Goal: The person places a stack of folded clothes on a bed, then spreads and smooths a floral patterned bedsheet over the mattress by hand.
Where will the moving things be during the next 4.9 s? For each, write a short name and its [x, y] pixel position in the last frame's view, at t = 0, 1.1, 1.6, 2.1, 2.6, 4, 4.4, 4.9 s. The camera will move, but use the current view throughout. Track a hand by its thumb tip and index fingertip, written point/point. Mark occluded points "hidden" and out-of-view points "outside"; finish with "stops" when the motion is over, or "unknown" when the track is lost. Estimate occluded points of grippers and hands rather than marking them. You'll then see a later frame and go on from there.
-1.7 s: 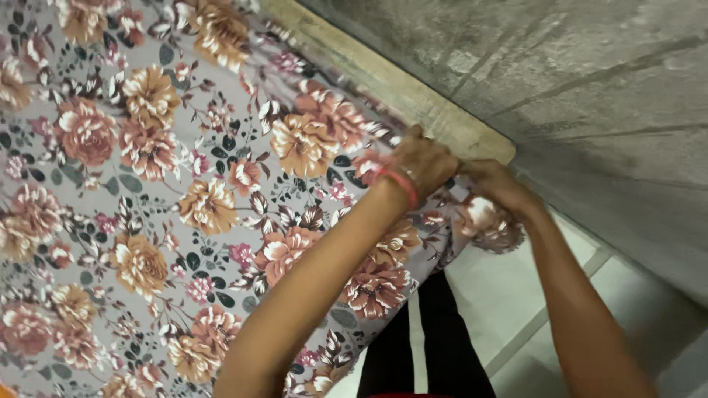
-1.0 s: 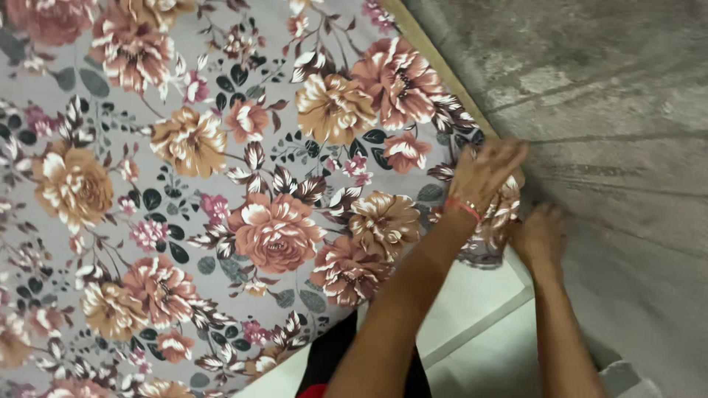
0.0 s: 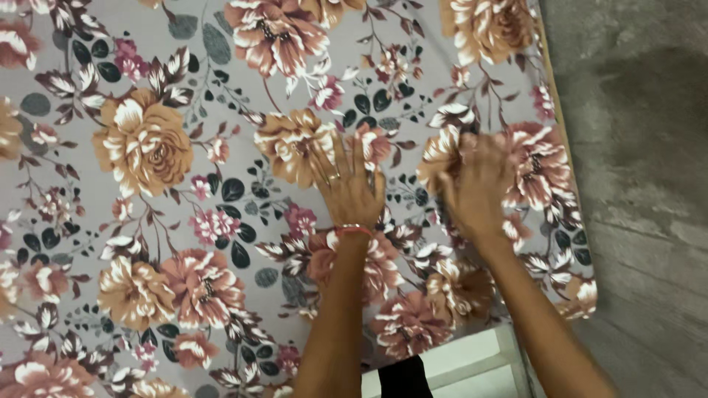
gray floral bedsheet: [277, 177] [279, 91] [271, 110] [257, 94] [255, 30] [283, 199] [279, 205] [296, 202]
left hand: [376, 168]/[354, 130] [375, 161]/[356, 130] [373, 163]/[355, 129] [373, 165]/[355, 132] [375, 163]/[357, 134] [441, 274]/[434, 232] [414, 295]/[411, 256] [439, 318]/[453, 284]
right hand: [443, 171]/[474, 137] outside outside outside outside [498, 170]/[534, 137] [471, 241]/[498, 217] [460, 285]/[491, 261]

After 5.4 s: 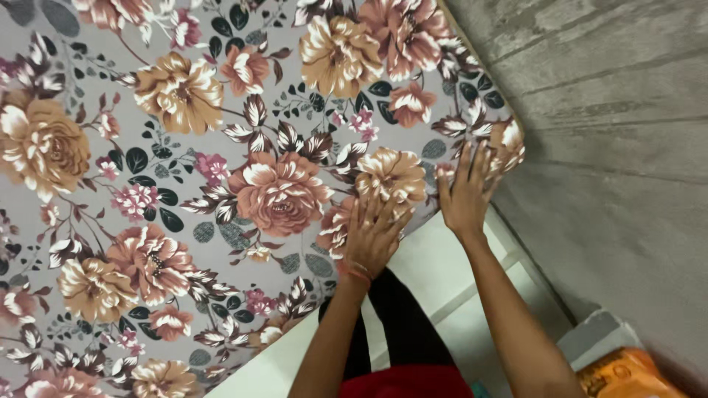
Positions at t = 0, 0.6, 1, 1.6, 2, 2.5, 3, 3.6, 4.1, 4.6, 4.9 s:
gray floral bedsheet: [227, 155] [234, 186] [232, 207] [243, 221] [243, 208] [231, 206] [219, 216] [190, 247] [146, 296] [125, 309] [112, 331]
left hand: [396, 238]/[410, 211] [365, 242]/[371, 236] [355, 234]/[364, 232] [332, 246]/[341, 237] [346, 240]/[358, 225] [367, 245]/[369, 235] [367, 255]/[371, 248] [277, 338]/[280, 322] [199, 358]/[219, 332] [204, 371]/[219, 351] [187, 395]/[202, 375]
right hand: [439, 176]/[469, 146] [483, 161]/[483, 157] [486, 140]/[487, 144] [529, 126]/[523, 112] [527, 98]/[508, 92] [532, 134]/[535, 133] [462, 146]/[487, 111] [386, 257]/[392, 248] [274, 361]/[280, 333] [271, 354]/[251, 342] [197, 384]/[210, 354]

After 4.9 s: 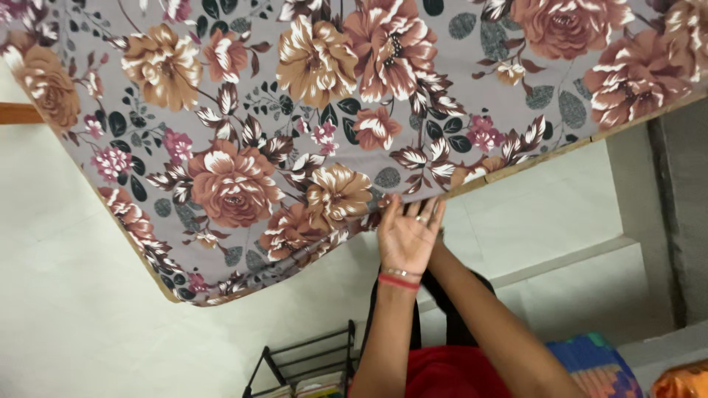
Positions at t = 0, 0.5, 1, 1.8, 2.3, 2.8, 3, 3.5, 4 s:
gray floral bedsheet: [326, 111] [317, 122] [307, 129] [249, 155] [272, 150] [218, 146] [225, 128] [226, 104] [250, 82]
left hand: [395, 200]/[405, 190] [306, 250]/[312, 242] [231, 273]/[240, 264] [153, 271]/[167, 258] [202, 282]/[209, 282] [170, 237]/[136, 216] [167, 263]/[138, 242] [175, 244]/[139, 220] [200, 272]/[159, 231]
right hand: [386, 204]/[395, 183] [370, 266]/[385, 239] [299, 256]/[293, 251] [246, 268]/[254, 251] [218, 296]/[220, 288] [180, 230]/[185, 199] [168, 258]/[169, 227] [221, 228]/[234, 197] [230, 272]/[255, 241]

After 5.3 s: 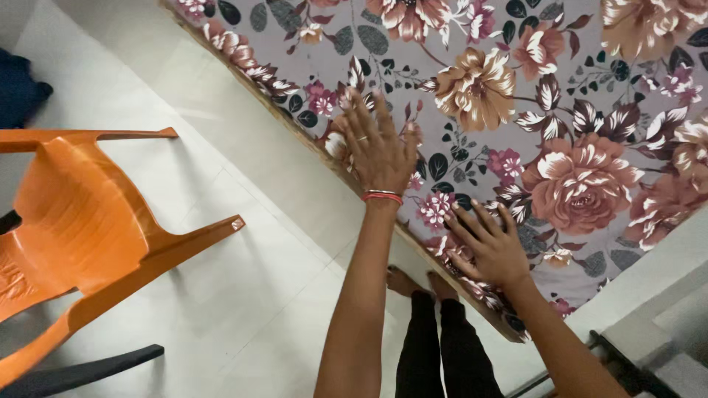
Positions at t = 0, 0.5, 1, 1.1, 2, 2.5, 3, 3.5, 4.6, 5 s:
gray floral bedsheet: [520, 127] [496, 61] [458, 41] [449, 40] outside outside outside outside outside outside
left hand: [409, 126]/[375, 94] [375, 135]/[324, 130] [376, 139]/[324, 134] [378, 138]/[325, 136] [363, 143]/[331, 134] outside outside outside outside outside
right hand: [451, 251]/[448, 217] [452, 240]/[450, 207] [325, 65]/[345, 12] [297, 111]/[298, 59] [267, 46]/[255, 6] [273, 45]/[263, 10] [274, 47]/[266, 15] [266, 27]/[276, 7] outside outside

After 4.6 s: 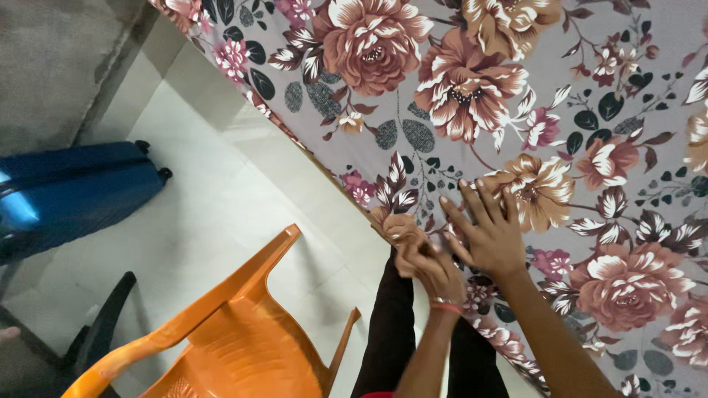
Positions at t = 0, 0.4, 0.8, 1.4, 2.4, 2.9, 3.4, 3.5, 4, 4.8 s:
gray floral bedsheet: [509, 144] [487, 142] [467, 122] [427, 78] outside outside outside outside outside outside
left hand: [440, 247]/[416, 235] [372, 102]/[322, 70] [347, 108]/[291, 102] [262, 94]/[250, 95] outside outside outside [273, 6]/outside [271, 32]/outside [360, 196]/[404, 159]
right hand: [447, 233]/[444, 198] [450, 230]/[449, 197] [416, 145]/[445, 110] [380, 125]/[411, 92] [383, 125]/[410, 95] [351, 33]/[398, 35] [271, 34]/[323, 9] [271, 37]/[322, 10] [357, 130]/[404, 129] [374, 312]/[406, 306]

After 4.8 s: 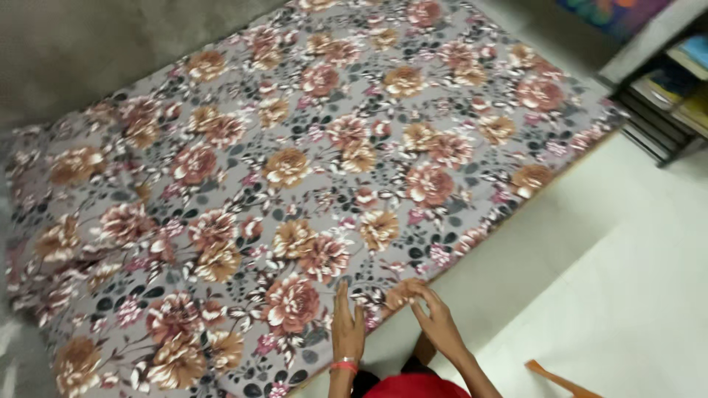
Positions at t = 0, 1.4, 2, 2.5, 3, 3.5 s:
left hand: [357, 303]/[344, 282] [680, 285]/[694, 265] outside outside outside outside
right hand: [411, 301]/[411, 286] [674, 315]/[688, 318] outside outside outside outside

